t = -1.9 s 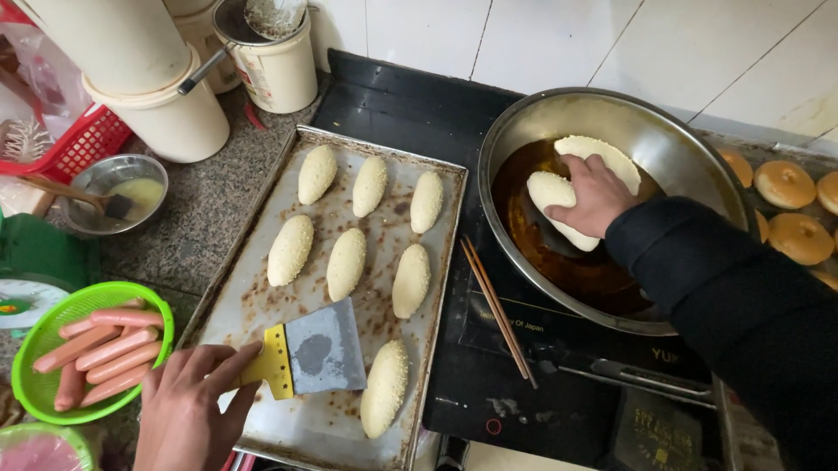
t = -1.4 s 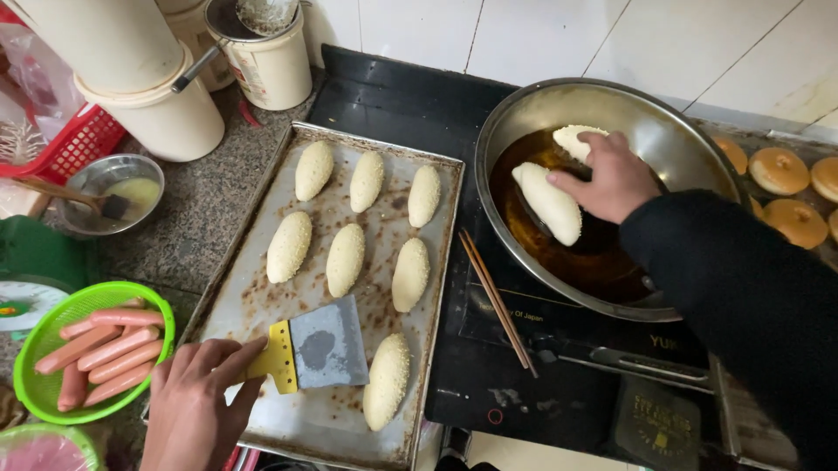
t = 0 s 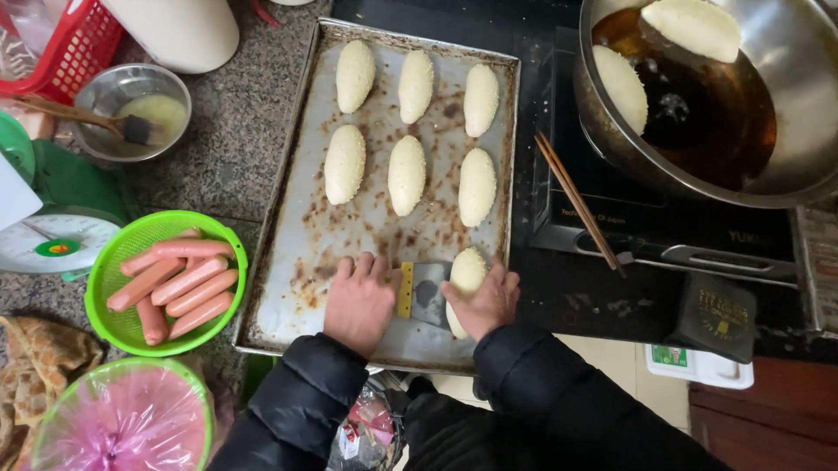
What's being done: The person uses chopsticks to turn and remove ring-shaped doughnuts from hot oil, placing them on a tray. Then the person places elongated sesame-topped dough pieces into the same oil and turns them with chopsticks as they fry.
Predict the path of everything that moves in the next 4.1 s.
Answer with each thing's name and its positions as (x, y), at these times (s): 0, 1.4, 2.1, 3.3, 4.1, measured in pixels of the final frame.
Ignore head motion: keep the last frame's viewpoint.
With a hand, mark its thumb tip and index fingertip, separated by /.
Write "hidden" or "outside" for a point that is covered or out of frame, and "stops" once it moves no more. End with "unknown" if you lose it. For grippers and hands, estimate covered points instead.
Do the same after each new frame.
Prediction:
yellow-handled metal scraper: (419, 292) (429, 291) (448, 246) (417, 269) (310, 207)
elongated sesame dough piece: (465, 292) (472, 294) (542, 237) (672, 94) (674, 85)
left hand: (391, 283)/(393, 281) (396, 284)/(407, 276) (400, 270)/(412, 226) (380, 307)/(377, 263) (270, 243)/(268, 199)
right hand: (444, 288)/(494, 260) (462, 289)/(498, 258) (555, 240)/(569, 181) (660, 87)/(689, 32) outside

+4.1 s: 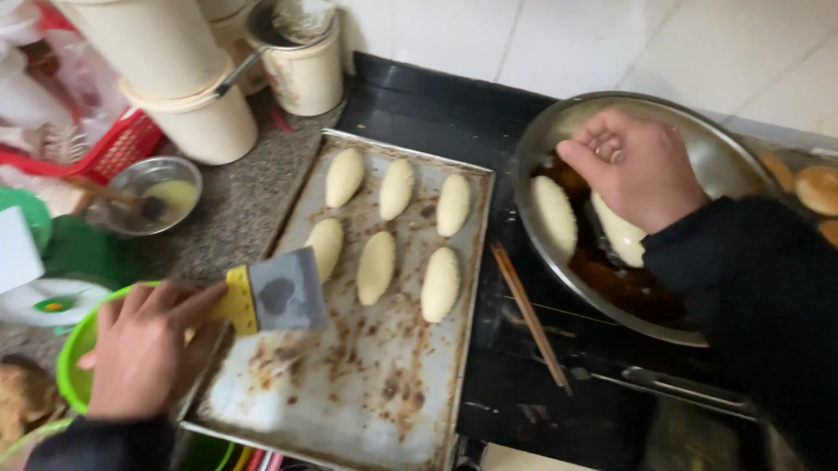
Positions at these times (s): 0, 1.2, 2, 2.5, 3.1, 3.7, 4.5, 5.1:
yellow-handled metal scraper: (264, 296) (290, 249) (301, 247) (287, 242) (294, 229) (346, 289) (338, 329) (369, 358)
elongated sesame dough piece: (323, 247) (320, 248) (333, 253) (316, 245) (374, 218) (660, 234) (618, 258) (606, 260)
left hand: (220, 326)/(227, 287) (247, 230)/(251, 234) (259, 227)/(267, 231) (242, 235)/(252, 228) (239, 246)/(245, 211) (309, 321)/(311, 277) (309, 369)/(307, 323) (346, 395)/(346, 361)
right hand: (564, 151)/(576, 155) (308, 237)/(354, 235) (327, 243)/(365, 238) (308, 236)/(353, 226) (375, 215)/(409, 177) (644, 229)/(678, 172) (597, 264)/(614, 204) (669, 267)/(675, 240)

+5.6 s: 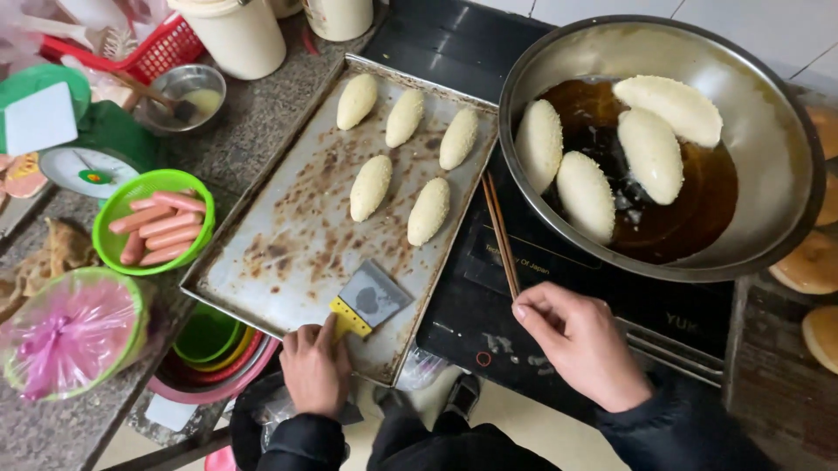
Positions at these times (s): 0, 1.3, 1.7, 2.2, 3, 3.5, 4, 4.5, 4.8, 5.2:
wooden chopstick: (499, 239) (454, 254) (561, 244) (518, 120) (602, 95) (606, 107) (632, 84) (636, 86) (639, 84) (634, 76)
wooden chopstick: (505, 239) (470, 264) (610, 235) outside outside (795, 98) (765, 115) (773, 112) (775, 111) (801, 91)
left hand: (339, 342)/(332, 314) (497, 303)/(497, 273) (737, 364)/(695, 324) (620, 114)/(623, 89) (675, 74)/(671, 72) (667, 87)/(671, 84) (696, 59)/(687, 65) (694, 61)/(690, 65) (702, 60)/(695, 66) (710, 42)/(686, 61)
right hand: (518, 311)/(518, 311) (544, 322)/(536, 282) (654, 308)/(639, 266) outside outside (837, 91)/(808, 91) (799, 105)/(772, 120) (813, 101)/(786, 99) (816, 98)/(789, 98) outside/(818, 77)

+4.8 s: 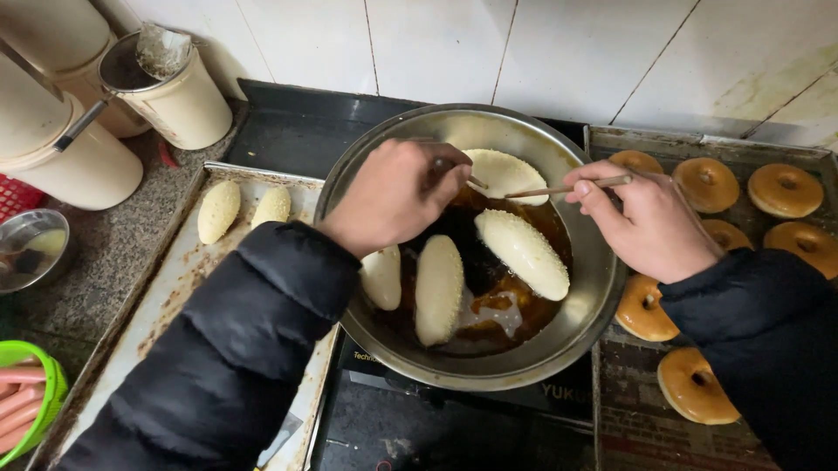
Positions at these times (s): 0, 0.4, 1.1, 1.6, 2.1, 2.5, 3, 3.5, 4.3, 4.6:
elongated sesame dough piece: (504, 175) (495, 178) (491, 176) (491, 176) (477, 174) stops
elongated sesame dough piece: (439, 289) (439, 289) (439, 289) (439, 289) (439, 289) (439, 289) (434, 281) (440, 271) (460, 300) (460, 300)
wooden chopstick: (457, 171) (444, 170) (443, 176) (447, 170) (389, 196) (332, 282) (334, 283) (361, 293) (453, 245) (472, 242)
wooden chopstick: (570, 188) (578, 173) (561, 157) (558, 158) (583, 198) (550, 275) (536, 274) (535, 280) (633, 234) (609, 244)
left hand: (465, 175)/(470, 174) (457, 167)/(453, 177) (461, 181)/(466, 175) (457, 175)/(461, 170) (382, 199)/(391, 194) (333, 282)/(344, 282) (338, 291)/(350, 281) (367, 303)/(375, 292) (461, 256)/(473, 244) (485, 256)/(495, 243)
right hand: (581, 187)/(568, 183) (591, 178)/(577, 168) (573, 159)/(559, 156) (566, 161)/(555, 156) (593, 204)/(568, 197) (579, 264)/(555, 281) (560, 266)/(537, 271) (555, 274)/(533, 276) (666, 236)/(638, 225) (632, 257)/(607, 240)

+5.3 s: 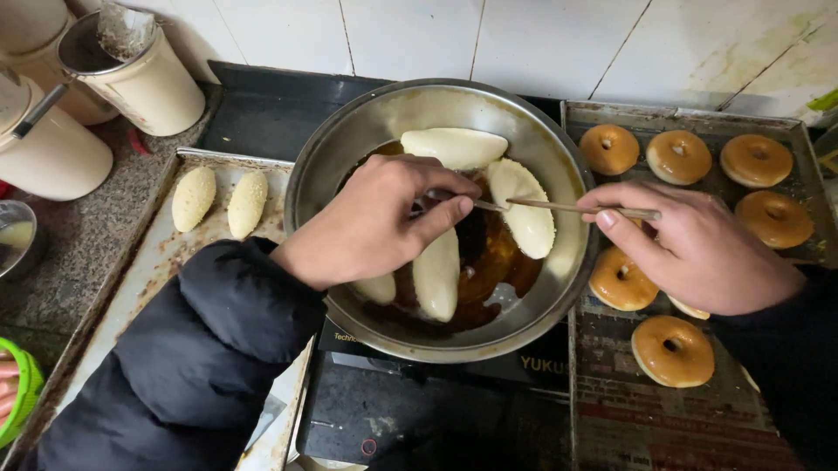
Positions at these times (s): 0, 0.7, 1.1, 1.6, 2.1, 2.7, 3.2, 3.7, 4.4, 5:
elongated sesame dough piece: (375, 287) (375, 287) (375, 287) (375, 287) (375, 287) (375, 287) (348, 271) (349, 265) (353, 239) (353, 239)
elongated sesame dough piece: (521, 207) (521, 206) (520, 207) (504, 209) (504, 212) (515, 223) (524, 226) stops
wooden chopstick: (465, 200) (479, 192) (473, 192) (439, 177) (451, 187) (388, 185) (241, 260) (242, 275) (387, 305) (374, 272)
wooden chopstick: (584, 208) (586, 208) (589, 207) (600, 204) (589, 218) (619, 208) (481, 251) (557, 240) (615, 249) (625, 248)
left hand: (472, 209)/(485, 196) (489, 197)/(493, 203) (482, 198)/(487, 202) (446, 174)/(445, 182) (456, 185)/(457, 192) (381, 189)/(389, 189) (244, 265)/(251, 267) (246, 279)/(233, 310) (386, 328)/(399, 303) (362, 296)/(380, 265)
right hand: (605, 221)/(583, 205) (606, 219)/(584, 209) (613, 219)/(591, 202) (620, 210)/(602, 195) (607, 221)/(595, 216) (637, 209)/(621, 209) (500, 255)/(478, 247) (589, 246)/(564, 256) (640, 258)/(619, 243) (652, 259)/(631, 237)

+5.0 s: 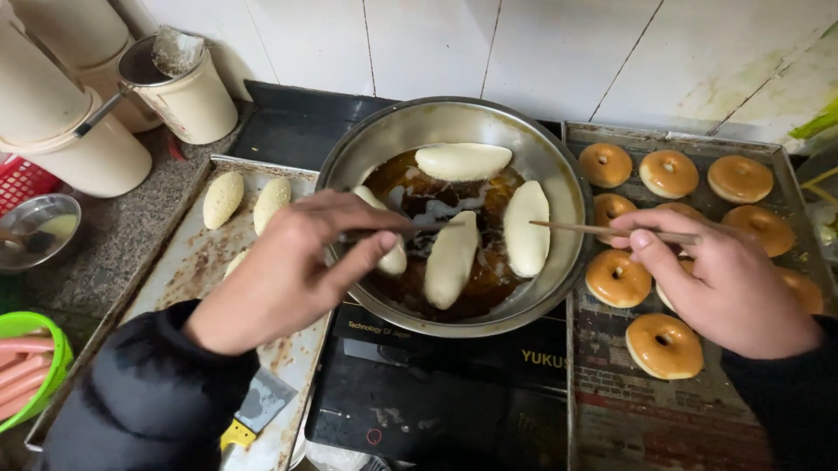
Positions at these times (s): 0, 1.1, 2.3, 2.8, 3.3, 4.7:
elongated sesame dough piece: (450, 259) (450, 259) (425, 243) (449, 246) (465, 270) (433, 271)
wooden chopstick: (399, 230) (316, 220) (361, 272) (401, 266) (404, 252) (418, 207)
wooden chopstick: (613, 232) (593, 199) (528, 246) (523, 234) (552, 231) (511, 237)
left hand: (389, 247)/(404, 227) (304, 258)/(316, 220) (365, 282)/(370, 270) (403, 279)/(401, 265) (411, 252)/(407, 253) (431, 195)/(416, 215)
right hand: (635, 239)/(618, 224) (610, 214)/(592, 189) (546, 249)/(531, 242) (542, 222)/(526, 230) (563, 221)/(547, 237) (525, 225)/(507, 241)

